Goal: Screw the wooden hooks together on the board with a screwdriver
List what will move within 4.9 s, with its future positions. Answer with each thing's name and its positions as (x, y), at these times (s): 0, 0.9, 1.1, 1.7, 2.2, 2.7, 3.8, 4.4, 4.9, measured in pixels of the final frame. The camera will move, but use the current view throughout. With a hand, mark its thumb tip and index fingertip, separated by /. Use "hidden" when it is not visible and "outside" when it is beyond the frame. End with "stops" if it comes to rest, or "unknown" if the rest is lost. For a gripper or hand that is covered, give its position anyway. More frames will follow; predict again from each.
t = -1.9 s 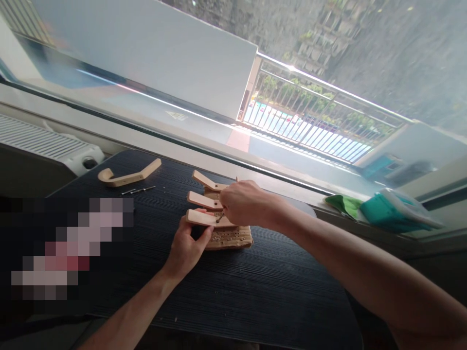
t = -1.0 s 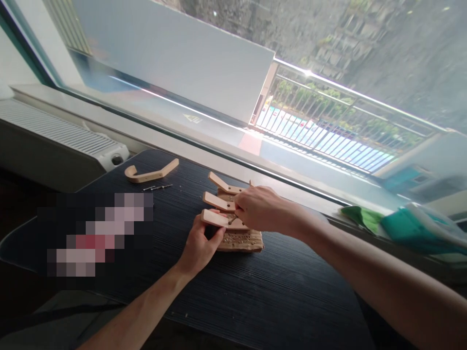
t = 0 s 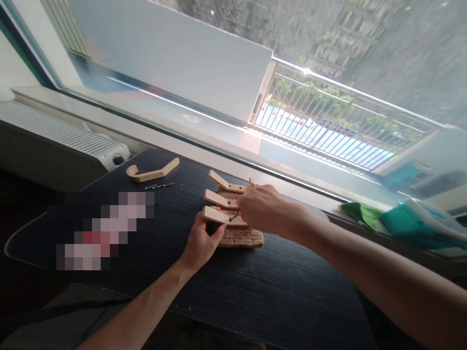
right hand: (244, 211)/(248, 219) (243, 208)/(244, 213) (245, 209)/(246, 219) (243, 207)/(241, 209) (238, 212)/(240, 219) (243, 207)/(241, 210) (245, 208)/(247, 217) (240, 209)/(242, 214) (237, 210)/(241, 215)

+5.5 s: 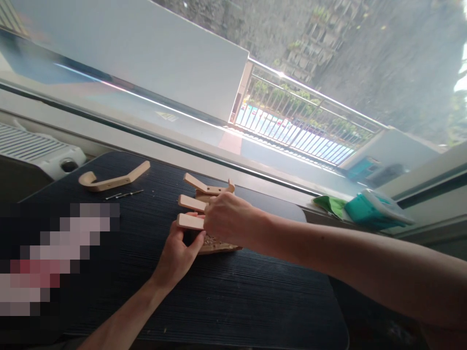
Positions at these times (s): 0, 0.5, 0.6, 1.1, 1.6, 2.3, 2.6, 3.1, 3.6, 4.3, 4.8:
black-handled screwdriver: (222, 212) (229, 207) (243, 195) (242, 215) (248, 219) (248, 224) (247, 225) (247, 223) (252, 216) (251, 214) (249, 213)
board with wooden hooks: (209, 220) (215, 221) (217, 218) (221, 218) (222, 218) (222, 221) stops
left hand: (203, 230)/(198, 218) (205, 229)/(199, 217) (204, 230)/(198, 212) (213, 232)/(205, 214) (209, 223)/(205, 215) (205, 225)/(196, 215) (202, 226)/(193, 216) (191, 221)/(181, 210) (125, 180)/(120, 183) (148, 191)/(143, 190) (204, 198)/(201, 199)
right hand: (214, 222)/(220, 227) (232, 214)/(231, 216) (239, 202)/(234, 201) (237, 220)/(236, 214) (238, 223)/(237, 220) (238, 232)/(236, 221) (239, 232)/(235, 219) (237, 231)/(234, 220) (255, 218)/(244, 210) stops

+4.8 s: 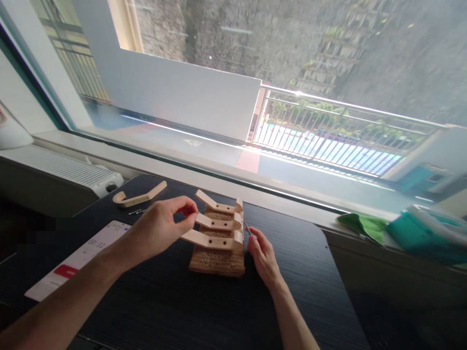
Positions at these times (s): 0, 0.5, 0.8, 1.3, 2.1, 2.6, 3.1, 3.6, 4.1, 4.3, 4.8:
small metal screw: (198, 214) (228, 237) hidden hidden (228, 242) (228, 242) (227, 242) (227, 243) hidden hidden hidden
left hand: (195, 214)/(194, 215) (222, 237)/(226, 245) (226, 238)/(239, 237) (228, 237)/(239, 234) (225, 241)/(232, 239) (225, 239)/(227, 242) (229, 241)/(233, 244) (226, 239)/(230, 239) (225, 240)/(229, 243) stops

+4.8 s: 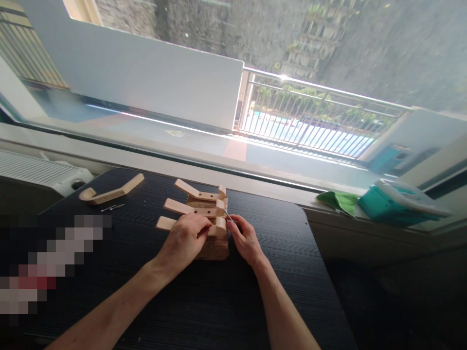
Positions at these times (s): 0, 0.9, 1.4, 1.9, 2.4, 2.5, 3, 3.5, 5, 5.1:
black-handled screwdriver: (231, 219) (231, 219) (232, 220) (239, 216) (213, 221) (212, 221) (200, 222) (204, 219) (206, 218) (200, 218)
board with wooden hooks: (207, 222) (207, 222) (207, 222) (203, 221) (200, 222) (199, 222) (199, 223) (199, 223) (187, 226) (191, 226)
small metal screw: hidden (208, 229) hidden hidden hidden hidden hidden hidden (195, 233) (192, 233)
left hand: (206, 228)/(210, 231) (206, 224)/(208, 226) (207, 227)/(210, 232) (205, 225)/(211, 225) (200, 228)/(209, 218) (200, 228)/(209, 218) (200, 228)/(208, 221) (201, 229)/(208, 220) (157, 222)/(155, 208) (156, 223)/(153, 210)
right hand: (229, 222)/(225, 218) (229, 222)/(226, 218) (229, 222)/(225, 219) (237, 220)/(231, 216) (219, 219)/(213, 226) (218, 219)/(214, 226) (210, 219)/(205, 231) (201, 222)/(209, 223) (211, 217)/(203, 216) (205, 214)/(200, 219)

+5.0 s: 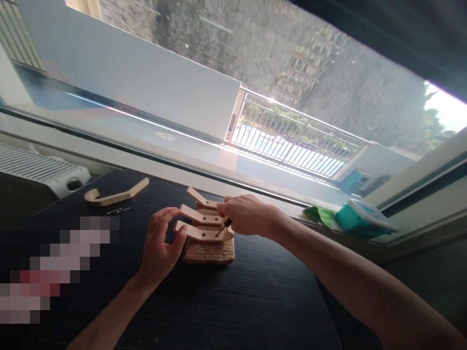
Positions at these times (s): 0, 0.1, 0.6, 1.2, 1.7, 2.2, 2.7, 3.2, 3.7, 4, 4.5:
left hand: (183, 226)/(182, 213) (179, 227)/(175, 215) (193, 238)/(192, 234) stops
right hand: (232, 223)/(223, 221) (228, 220)/(221, 224) (226, 219)/(224, 222) (225, 216)/(226, 222) (227, 219)/(224, 223) (227, 219)/(224, 224) (226, 219)/(230, 222) (228, 221)/(230, 225) (229, 216)/(225, 222) stops

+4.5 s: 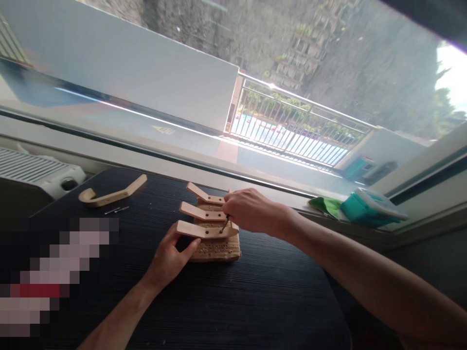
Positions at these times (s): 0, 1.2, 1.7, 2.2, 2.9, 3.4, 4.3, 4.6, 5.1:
black-handled screwdriver: (228, 220) (226, 219) (228, 220) (252, 220) (244, 228) (240, 229) stops
left hand: (198, 237)/(196, 234) (198, 235)/(198, 231) (201, 238)/(204, 225) (220, 255)/(224, 237) (226, 234)/(228, 238) (226, 227)/(226, 231) (205, 263)/(211, 258) (202, 263)/(209, 259) (201, 264)/(207, 260)
right hand: (232, 213)/(232, 219) (232, 215)/(234, 220) (233, 217)/(231, 220) (256, 222)/(250, 224) (234, 239)/(235, 228) (231, 237)/(231, 235) (231, 239)/(234, 241) stops

